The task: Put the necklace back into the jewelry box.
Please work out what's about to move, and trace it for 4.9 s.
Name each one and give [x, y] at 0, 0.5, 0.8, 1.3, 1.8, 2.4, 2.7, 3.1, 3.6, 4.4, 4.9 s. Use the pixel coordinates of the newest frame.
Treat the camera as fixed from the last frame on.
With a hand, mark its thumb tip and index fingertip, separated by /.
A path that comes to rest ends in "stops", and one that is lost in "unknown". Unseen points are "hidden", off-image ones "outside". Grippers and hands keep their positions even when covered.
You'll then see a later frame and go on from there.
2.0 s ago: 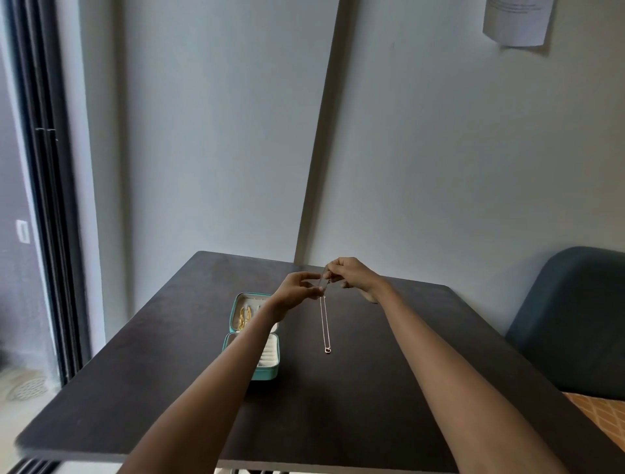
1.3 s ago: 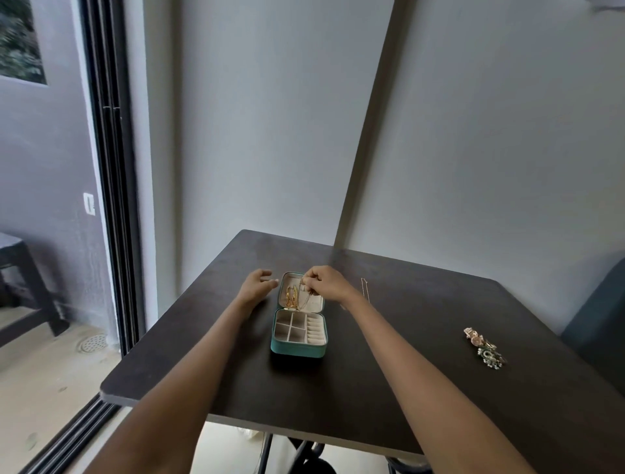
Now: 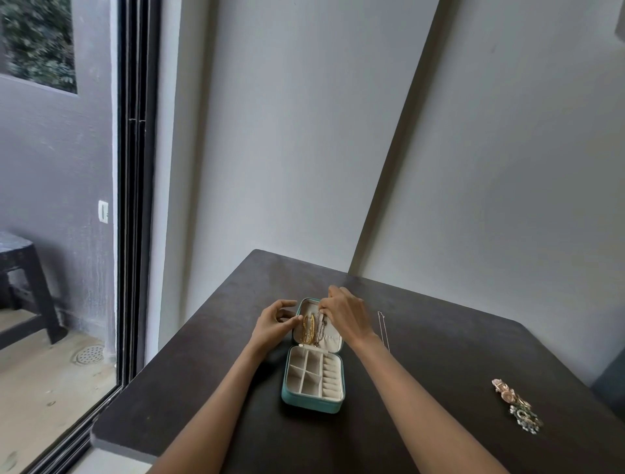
rose gold pendant necklace: [384, 332] [384, 332] [384, 332] [384, 332] [384, 332] [384, 332] [384, 332] [394, 345] [450, 342] [436, 366] [476, 357]
left hand: [301, 321]/[297, 307] [300, 319]/[294, 299] [300, 319]/[294, 298] [299, 319]/[295, 300] [290, 303]/[293, 312] [372, 287]/[373, 293] [385, 286]/[387, 292] [393, 288]/[398, 299] [411, 281]/[413, 301] [418, 290]/[421, 298] [431, 295]/[429, 318]
right hand: [326, 318]/[324, 317] [329, 307]/[326, 304] [337, 341]/[322, 332] [334, 346]/[322, 341] [357, 335]/[337, 327] [399, 325]/[395, 329] [385, 314]/[393, 322] [394, 300]/[389, 310] [444, 300]/[446, 303] [412, 304]/[408, 317] [439, 292]/[448, 313]

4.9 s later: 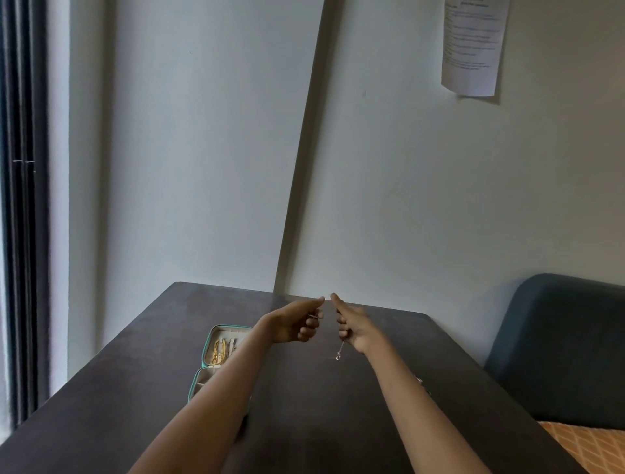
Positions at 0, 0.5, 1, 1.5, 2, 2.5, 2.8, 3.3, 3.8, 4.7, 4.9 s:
rose gold pendant necklace: [340, 342] [296, 326] [311, 336] [307, 328] [296, 317] [306, 320] [308, 325] [289, 321] [270, 324] [244, 350] [246, 347]
left hand: [323, 298]/[320, 319] [297, 305]/[301, 310] [310, 332]/[313, 343] [293, 306]/[315, 321] [275, 298]/[304, 306] [302, 314]/[312, 317] [307, 326]/[306, 326] [297, 319]/[293, 310] [267, 325]/[262, 310] [216, 343]/[206, 335] [218, 343]/[209, 334]
right hand: [330, 295]/[339, 312] [296, 329]/[299, 337] [312, 320]/[318, 333] [318, 329]/[317, 329] [308, 329]/[308, 320] [318, 317]/[313, 323] [312, 315]/[308, 320] [298, 313]/[295, 316] [277, 317]/[277, 320] [244, 337]/[244, 343] [244, 335]/[244, 340]

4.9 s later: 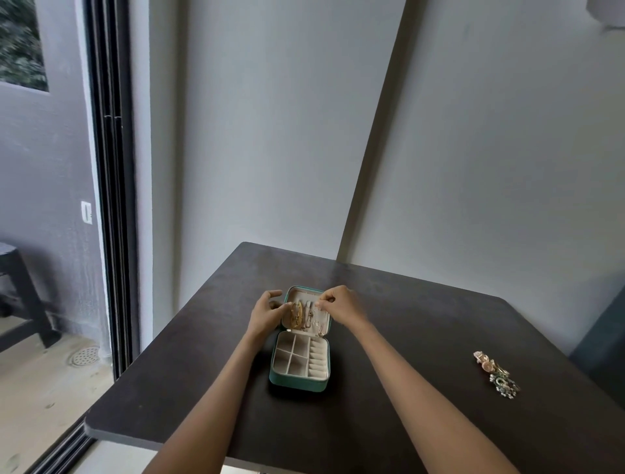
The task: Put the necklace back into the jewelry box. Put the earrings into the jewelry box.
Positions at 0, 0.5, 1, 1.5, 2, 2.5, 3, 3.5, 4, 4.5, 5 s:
rose gold earrings: [484, 362] [484, 362] [484, 362] [484, 362] [484, 362] [484, 362] [484, 362] [484, 362] [478, 360] [457, 330] [419, 316]
left hand: [292, 306]/[282, 296] [291, 307]/[287, 295] [288, 306]/[282, 287] [288, 305]/[283, 287] [270, 293]/[278, 297] [293, 272]/[295, 281] [459, 350]/[461, 342] [472, 352]/[472, 337] [465, 347]/[470, 348] [452, 331]/[452, 331] [411, 307]/[413, 301]
right hand: [318, 302]/[317, 307] [321, 310]/[325, 306] [334, 301]/[327, 298] [332, 334]/[319, 324] [330, 321]/[322, 317] [336, 311]/[326, 314] [469, 352]/[469, 355] [488, 358]/[490, 356] [484, 355]/[488, 356] [471, 354]/[470, 356] [422, 317]/[423, 313]

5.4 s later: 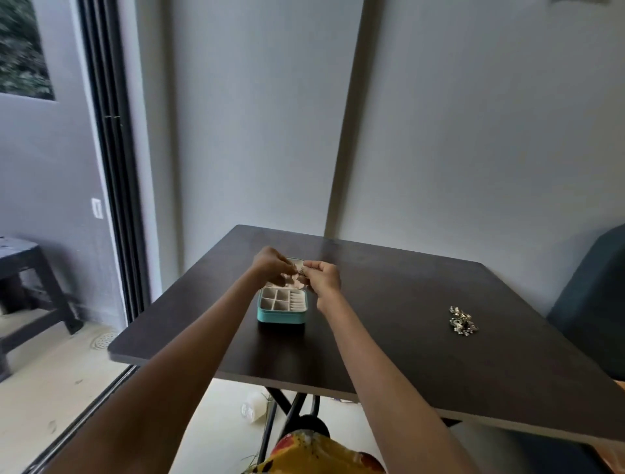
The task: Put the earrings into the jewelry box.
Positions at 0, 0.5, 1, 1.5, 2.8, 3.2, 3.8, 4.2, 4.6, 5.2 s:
rose gold earrings: [297, 279] [284, 301] [285, 310] stops
gold earrings: hidden hidden hidden hidden hidden [458, 322] [458, 322] [439, 316] [432, 308] [422, 288]
left hand: [293, 277]/[289, 275] [280, 300]/[272, 290] [277, 291]/[273, 286] [278, 304]/[271, 299] [372, 292]/[372, 291] [447, 324]/[449, 313] [445, 319]/[452, 316] [441, 322]/[438, 312] [430, 312]/[438, 306] [419, 291]/[416, 286]
right hand: [304, 274]/[301, 269] [289, 301]/[286, 297] [291, 292]/[293, 301] [299, 295]/[293, 296] [385, 290]/[382, 289] [475, 327]/[475, 320] [467, 325]/[463, 317] [465, 326]/[457, 318] [459, 312]/[456, 306] [457, 282]/[452, 282]

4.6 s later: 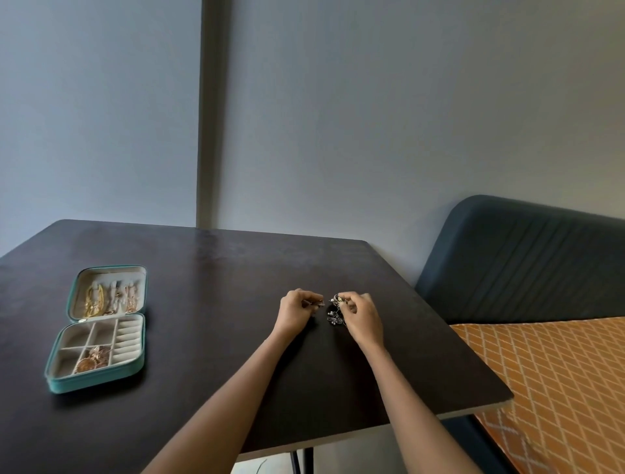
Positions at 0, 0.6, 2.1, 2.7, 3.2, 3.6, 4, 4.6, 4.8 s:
gold earrings: [312, 305] [298, 286] [295, 282] [181, 287] [85, 318] [84, 327] [74, 335] stops
left hand: [312, 309]/[320, 300] [297, 288]/[294, 283] [289, 279]/[295, 276] [192, 280]/[193, 281] [93, 309]/[82, 317] [76, 319]/[75, 318] [55, 295]/[60, 317] [80, 295]/[87, 311] [148, 291]/[152, 299]
right hand: [341, 303]/[338, 296] [336, 271]/[333, 272] [305, 271]/[305, 277] [187, 275]/[190, 277] [97, 316]/[104, 310] [91, 320]/[101, 314] [87, 312]/[94, 313] [115, 311]/[105, 309] [158, 296]/[157, 294]

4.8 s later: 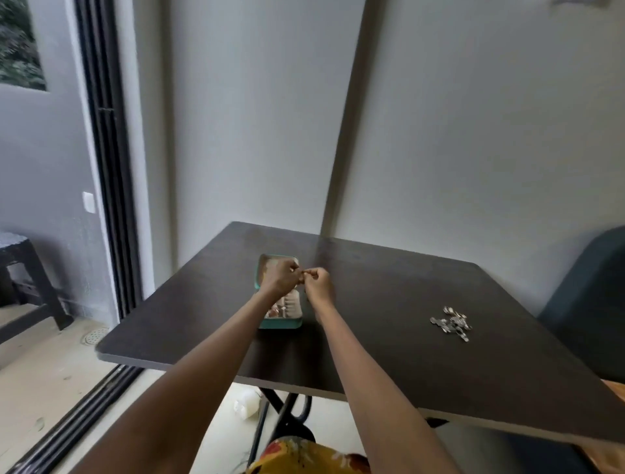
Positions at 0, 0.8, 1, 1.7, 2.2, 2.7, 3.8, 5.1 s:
silver earrings: [445, 324] [445, 324] [445, 324] [433, 306] [428, 304] [429, 303] [372, 274] [277, 296]
left hand: [302, 272]/[303, 279] [430, 316]/[434, 315] [432, 312]/[431, 316] [429, 304]/[433, 303] [427, 302]/[431, 301] [428, 304]/[431, 302] [363, 266]/[365, 265] [273, 261]/[268, 275]
right hand: [309, 276]/[306, 275] [465, 324]/[459, 320] [457, 319]/[453, 315] [439, 307]/[433, 297] [470, 316]/[464, 313] [454, 316]/[455, 317] [377, 275]/[374, 272] [279, 286]/[283, 284]

